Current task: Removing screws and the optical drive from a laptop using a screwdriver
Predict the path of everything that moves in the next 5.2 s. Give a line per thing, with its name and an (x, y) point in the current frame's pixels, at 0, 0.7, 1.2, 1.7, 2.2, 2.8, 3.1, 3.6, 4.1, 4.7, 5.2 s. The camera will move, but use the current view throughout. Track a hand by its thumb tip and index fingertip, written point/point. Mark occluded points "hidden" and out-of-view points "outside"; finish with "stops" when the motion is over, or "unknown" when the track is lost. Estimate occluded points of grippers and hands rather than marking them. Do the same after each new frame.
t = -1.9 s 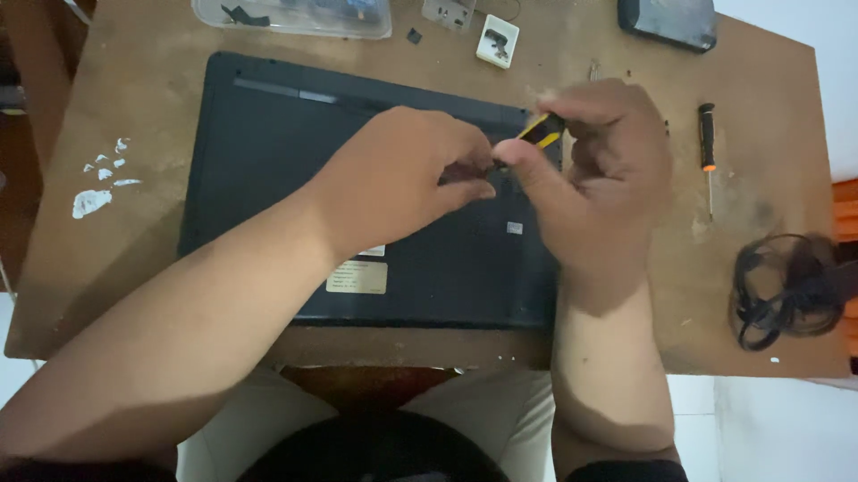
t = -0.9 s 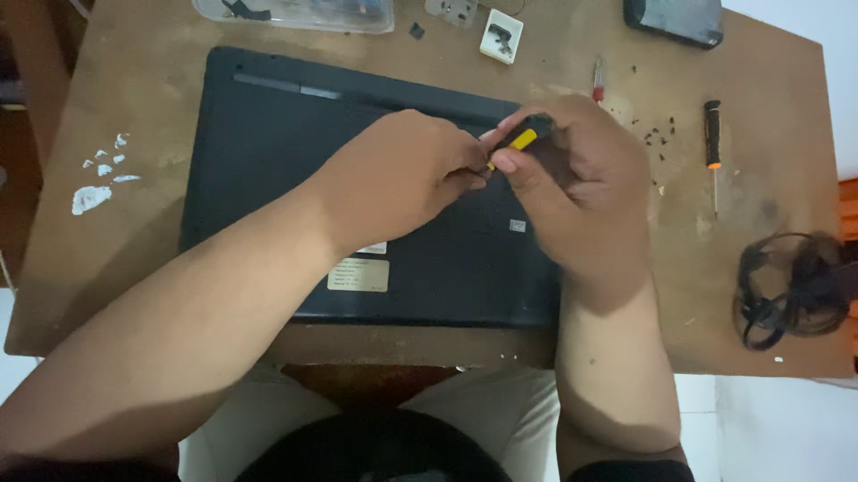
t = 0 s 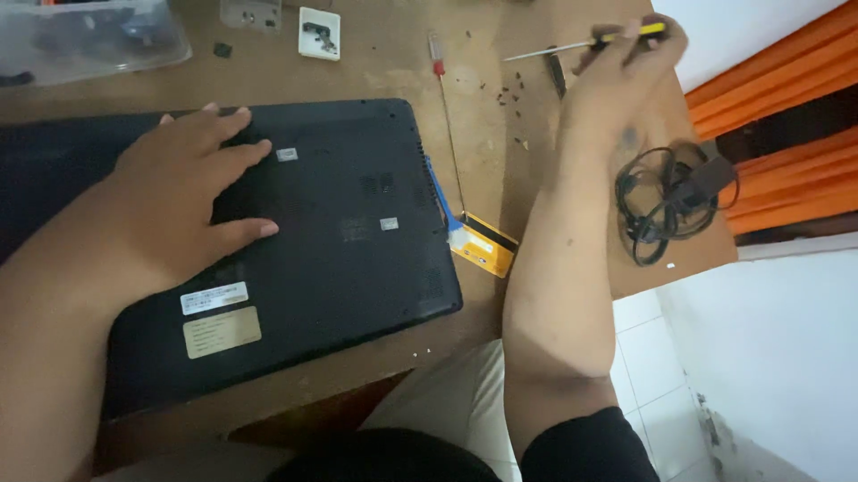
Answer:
black and yellow screwdriver: (606, 42) (567, 22) (568, 21) (431, 79) (385, 113) (335, 157) (334, 157) (330, 154) (402, 148) (341, 194) (338, 200)
tiny black screw: hidden hidden (462, 25) (301, 142) (201, 125) (160, 122) (147, 112) (152, 110) (262, 198) (244, 263) (243, 264)
left hand: (268, 230)/(264, 140) (268, 230)/(264, 139) (270, 231)/(266, 142) (256, 173)/(257, 120) (182, 103)/(177, 69) (168, 95)/(168, 72) (158, 90)/(158, 70) (163, 90)/(161, 72) (220, 132)/(206, 95) (253, 180)/(237, 123) (254, 179)/(237, 126)
right hand: (641, 29)/(642, 24) (595, 12)/(599, 19) (607, 11)/(607, 14) (472, 52)/(473, 43) (431, 121)/(454, 85) (380, 175)/(407, 151) (377, 168)/(403, 159) (370, 170)/(404, 152) (447, 133)/(453, 92) (361, 164)/(379, 152) (359, 177)/(374, 163)

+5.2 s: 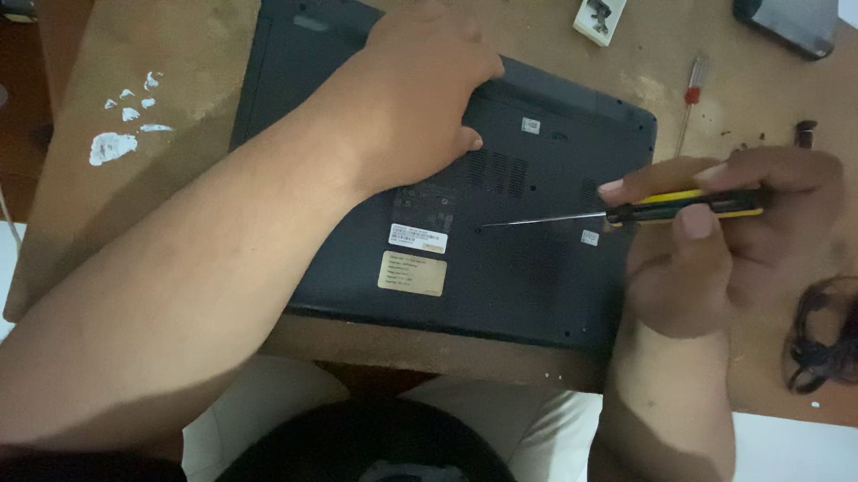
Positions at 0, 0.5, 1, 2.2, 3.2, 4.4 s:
black and yellow screwdriver: (630, 213) (630, 221) (622, 219) (623, 223) (626, 192) (627, 170)
right hand: (704, 208)/(694, 192) (697, 209)/(710, 186) (672, 207)/(679, 190) (656, 222)/(725, 181) (687, 177)/(719, 149) (693, 137)/(696, 116)

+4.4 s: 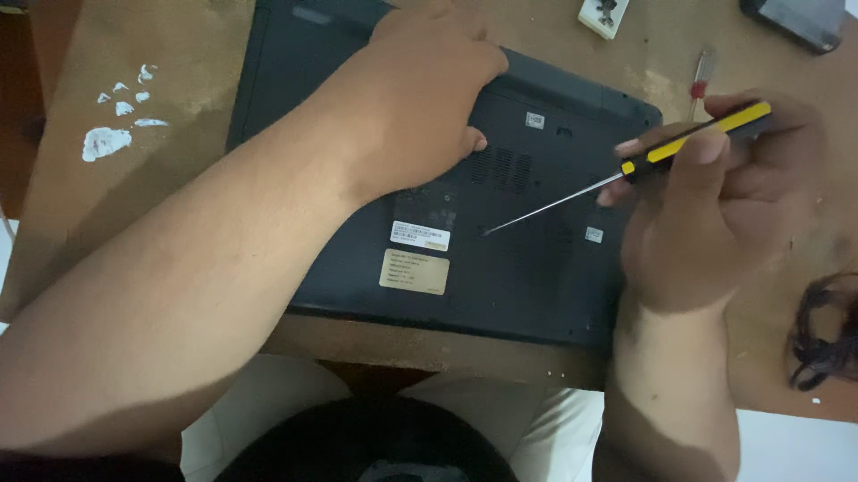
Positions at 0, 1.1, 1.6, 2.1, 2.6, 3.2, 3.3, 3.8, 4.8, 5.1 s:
black and yellow screwdriver: (639, 165) (631, 146) (632, 141) (632, 143) (626, 143) (633, 168) (633, 171) (629, 193) (629, 206) (623, 204)
left hand: (486, 135)/(499, 73) (486, 135)/(497, 74) (485, 133)/(500, 69) (485, 134)/(498, 74) (488, 135)/(497, 76) (489, 135)/(501, 71) (489, 136)/(502, 70) (487, 199)/(516, 77) (477, 208)/(518, 85) (478, 207)/(518, 85)
right hand: (710, 131)/(711, 109) (694, 106)/(692, 96) (693, 100)/(697, 88) (698, 103)/(690, 92) (693, 99)/(679, 94) (701, 137)/(715, 121) (694, 141)/(713, 124) (672, 181)/(720, 151) (681, 207)/(691, 168) (663, 206)/(696, 156)

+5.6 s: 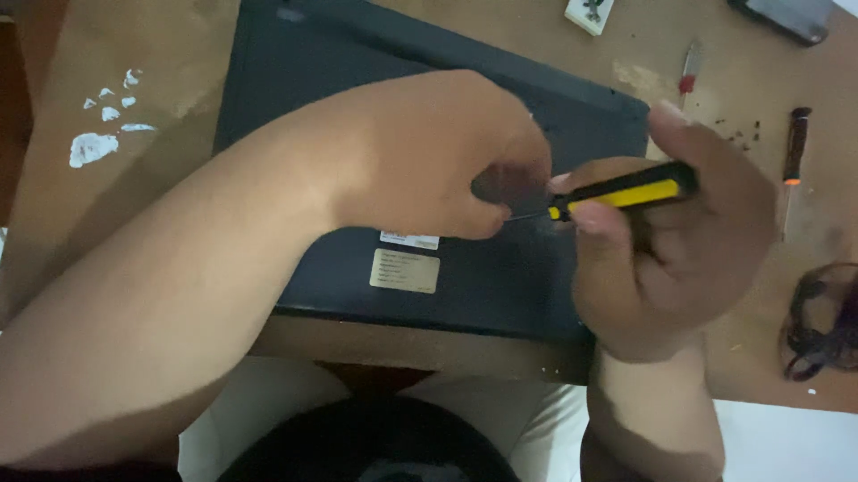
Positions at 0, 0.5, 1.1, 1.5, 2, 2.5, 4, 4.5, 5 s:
black and yellow screwdriver: (590, 201) (574, 203) (575, 204) (601, 181) (605, 189) (589, 194) (580, 193) (602, 206) (608, 201)
left hand: (506, 206)/(527, 189) (518, 218)/(514, 235) (516, 218)/(501, 235) (493, 143)/(518, 142) (459, 153)/(492, 167) (490, 157)/(513, 173) (508, 213)/(505, 232) (530, 223)/(516, 217) (530, 220)/(508, 221)
right hand: (591, 203)/(655, 118) (579, 207)/(597, 163) (599, 212)/(621, 145) (641, 183)/(669, 121) (649, 185)/(692, 135) (615, 193)/(654, 127) (587, 224)/(660, 120) (584, 206)/(678, 129) (600, 200)/(687, 129)

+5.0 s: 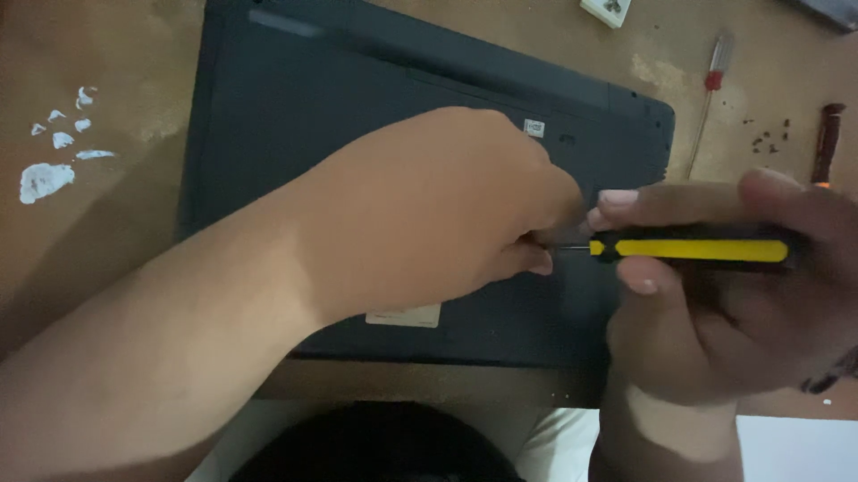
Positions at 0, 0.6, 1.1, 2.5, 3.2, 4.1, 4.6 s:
black and yellow screwdriver: (643, 248) (624, 255) (613, 244) (664, 193) (631, 228) (681, 204) (745, 176)
left hand: (548, 256)/(523, 255) (534, 263)/(523, 259) (524, 264)/(519, 266) (429, 217)/(439, 196) (437, 222)/(442, 193) (435, 216)/(433, 205) (435, 208)/(436, 197)
right hand: (636, 251)/(751, 180) (596, 276)/(712, 180) (641, 259)/(712, 221) (693, 191)/(691, 169) (646, 221)/(661, 187) (731, 206)/(710, 173) (808, 201)/(784, 143)

